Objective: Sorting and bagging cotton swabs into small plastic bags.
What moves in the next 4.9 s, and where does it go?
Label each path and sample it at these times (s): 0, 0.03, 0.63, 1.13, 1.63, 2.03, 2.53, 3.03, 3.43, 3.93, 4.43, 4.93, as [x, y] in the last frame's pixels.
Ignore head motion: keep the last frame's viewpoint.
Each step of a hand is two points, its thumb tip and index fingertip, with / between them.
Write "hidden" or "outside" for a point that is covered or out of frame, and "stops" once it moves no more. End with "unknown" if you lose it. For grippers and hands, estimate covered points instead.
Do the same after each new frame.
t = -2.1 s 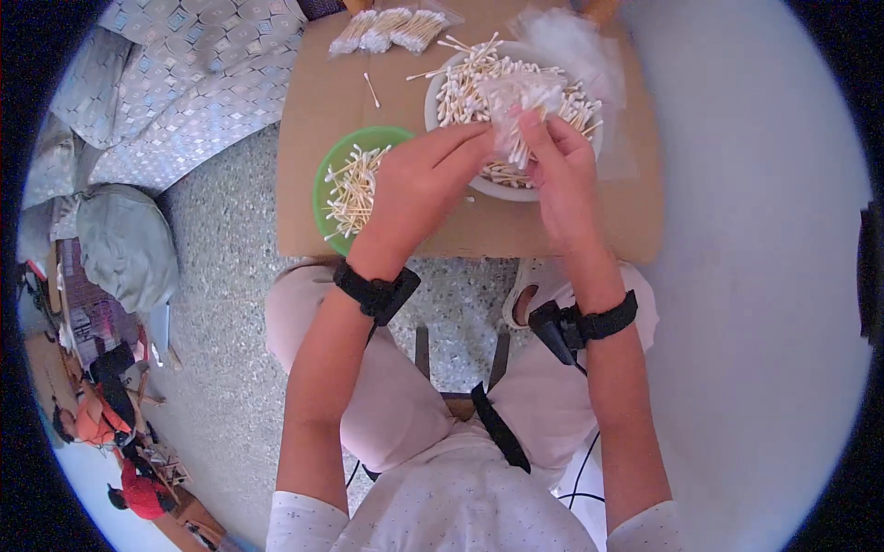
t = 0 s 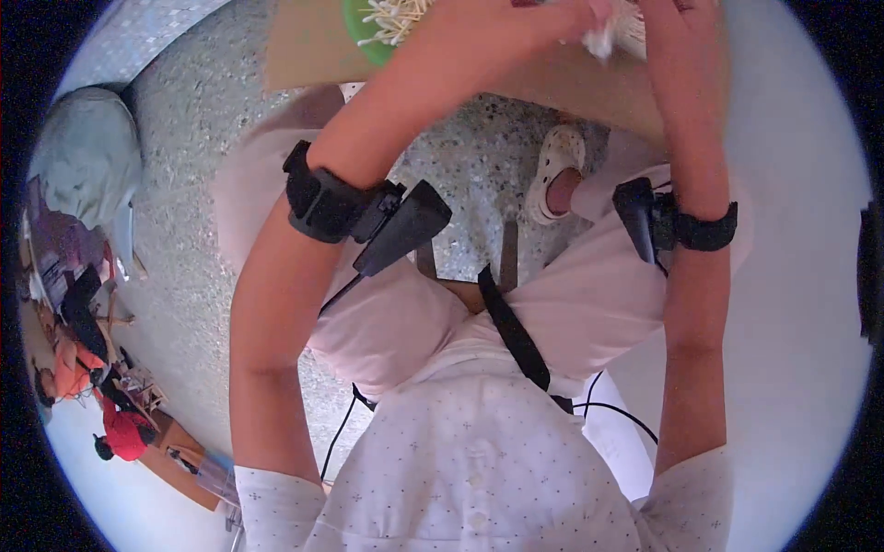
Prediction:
small clear plastic bag of cotton swabs: [608, 25] [601, 20] outside outside outside outside outside outside outside outside outside outside
left hand: [611, 2]/outside outside outside outside outside outside [556, 14]/outside [543, 1]/outside outside outside outside outside
right hand: outside outside [613, 4]/outside [623, 6]/outside outside [590, 3]/[598, 2] [569, 7]/[560, 1] outside outside outside outside outside

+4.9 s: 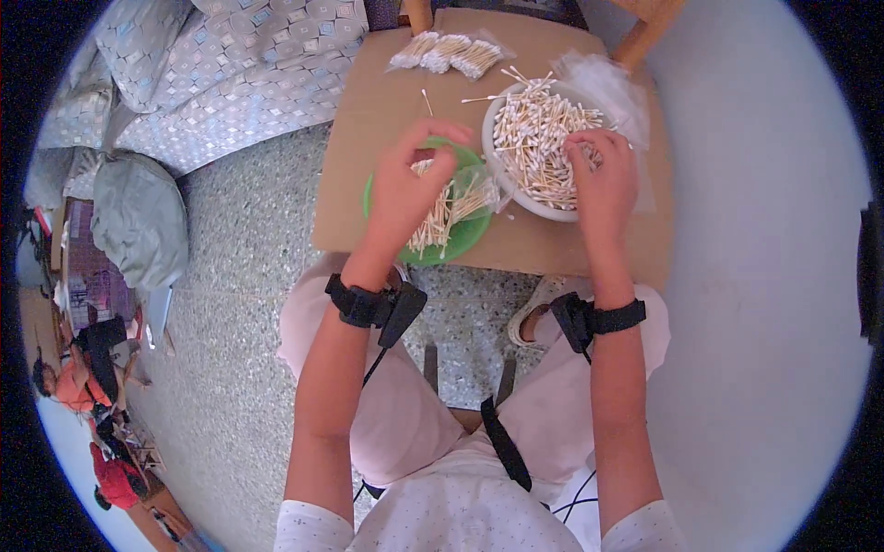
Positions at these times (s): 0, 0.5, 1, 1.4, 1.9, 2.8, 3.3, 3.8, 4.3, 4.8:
wooden cotton swab: hidden hidden [540, 142] [500, 161] [532, 149] [514, 146] [512, 157] [533, 154] hidden hidden
left hand: [451, 154]/[464, 140] [441, 130]/[441, 105] [503, 158]/[508, 149] [494, 157]/[482, 161] [500, 155]/[491, 155] [482, 163]/[476, 151] [484, 157]/[486, 153] [506, 220]/[515, 148] [504, 209]/[512, 147] [506, 201]/[511, 139]
right hand: [572, 151]/[578, 141] [565, 152]/[570, 142] [561, 142]/[560, 135] [522, 175]/[523, 164] [538, 155]/[530, 151] [532, 149]/[518, 142] [545, 144]/[544, 125] [556, 147]/[570, 142] [510, 178]/[516, 173] [584, 154]/[590, 148]

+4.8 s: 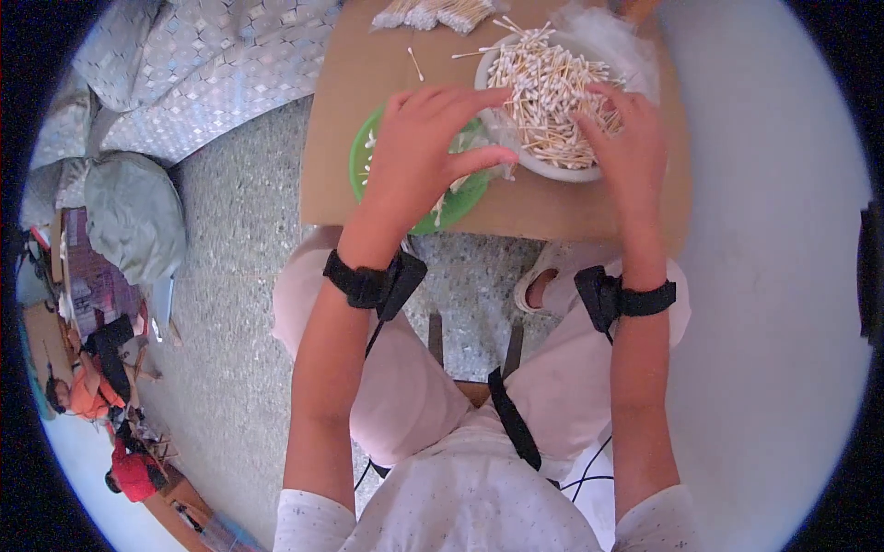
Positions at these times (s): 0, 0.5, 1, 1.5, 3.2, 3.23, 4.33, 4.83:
wooden cotton swab: hidden hidden hidden [535, 122] [533, 103] [540, 96] [525, 134] hidden
left hand: [505, 160]/[507, 92] [498, 137]/[501, 106] [506, 128]/[506, 113] [523, 144]/[519, 134] [505, 135]/[507, 103] [510, 142]/[509, 101] [513, 178]/[512, 113] [517, 174]/[508, 89]
right hand: [589, 109]/[596, 103] [601, 106]/[610, 101] [599, 99]/[606, 95] [536, 128]/[540, 116] [548, 119]/[544, 104] [555, 115]/[548, 98] [541, 141]/[539, 124] [575, 110]/[575, 88]

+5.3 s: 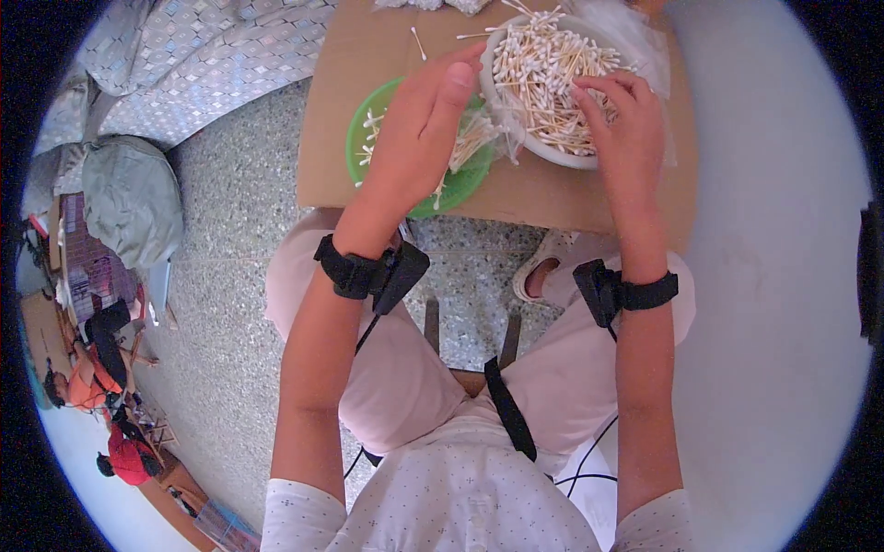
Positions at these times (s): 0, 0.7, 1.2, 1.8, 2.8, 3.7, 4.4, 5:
small clear plastic bag of cotton swabs: [479, 135] [479, 135] [479, 135] [479, 135] [479, 135] [479, 135] [479, 135] [501, 106]
wooden cotton swab: hidden hidden [518, 96] [530, 104] [513, 92] [543, 108] hidden hidden
left hand: [468, 74]/[485, 59] [496, 97]/[488, 64] [512, 110]/[508, 95] [512, 124]/[506, 108] [493, 100]/[489, 85] [502, 160]/[511, 105] [504, 146]/[502, 107] [505, 103]/[494, 79]
right hand: [583, 96]/[587, 85] [577, 89]/[583, 78] [523, 113]/[523, 104] [539, 104]/[541, 98] [532, 106]/[532, 96] [555, 108]/[552, 80] [518, 129]/[516, 119] [506, 131]/[547, 61]

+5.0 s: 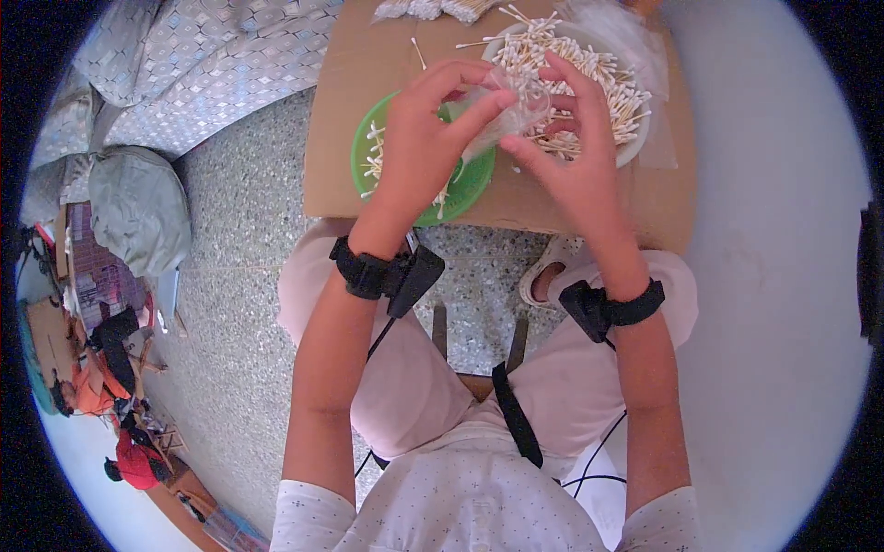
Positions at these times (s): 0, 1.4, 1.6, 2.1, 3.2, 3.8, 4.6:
small clear plastic bag of cotton swabs: [500, 113] [546, 98] [543, 103] [542, 111] [571, 136] [534, 197] [541, 207]
left hand: [505, 109]/[494, 85] [500, 97]/[495, 89] [502, 101]/[499, 92] [495, 113]/[488, 99] [513, 128]/[508, 115] [541, 177]/[552, 132] [537, 205]/[545, 191]
right hand: [507, 136]/[545, 65] [524, 112]/[524, 94] [532, 109]/[527, 85] [541, 104]/[535, 91] [573, 111]/[574, 94] [533, 210]/[533, 175] [517, 211]/[526, 162]

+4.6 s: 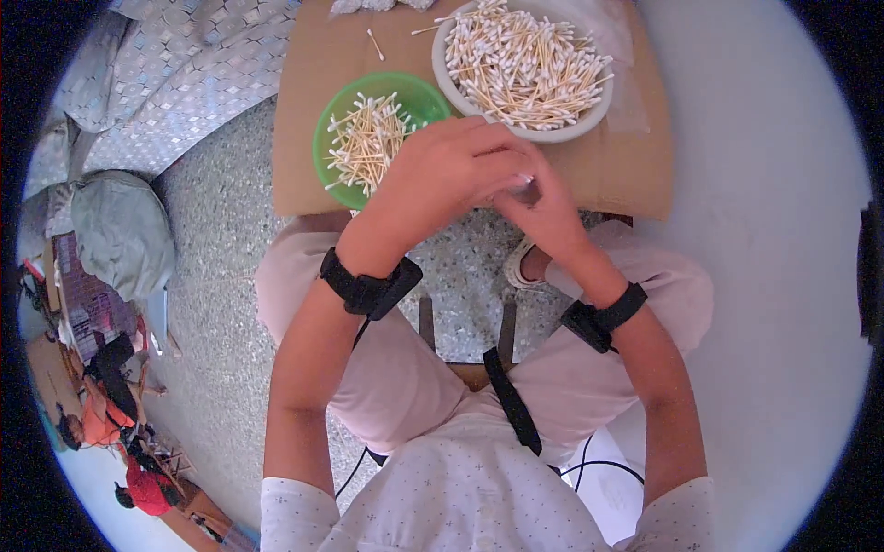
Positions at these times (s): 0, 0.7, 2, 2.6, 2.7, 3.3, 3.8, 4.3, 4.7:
small clear plastic bag of cotton swabs: [514, 188] [494, 173] [492, 138] [519, 191] [522, 201] [535, 217] [520, 202] [491, 162] [467, 106]
left hand: [511, 186]/[518, 172] [506, 163]/[510, 146] [494, 127]/[503, 101] [513, 187]/[537, 161] [509, 196]/[536, 173] [518, 211]/[542, 193] [525, 208]/[542, 173] [483, 160]/[496, 135] [453, 93]/[467, 81]
right hand: [492, 195]/[498, 145] [489, 179]/[495, 135] [505, 156]/[490, 143] [493, 212]/[506, 159] [486, 221]/[500, 158] [513, 213]/[513, 155] [516, 198]/[512, 168] [482, 182]/[463, 172] [468, 142]/[456, 132]

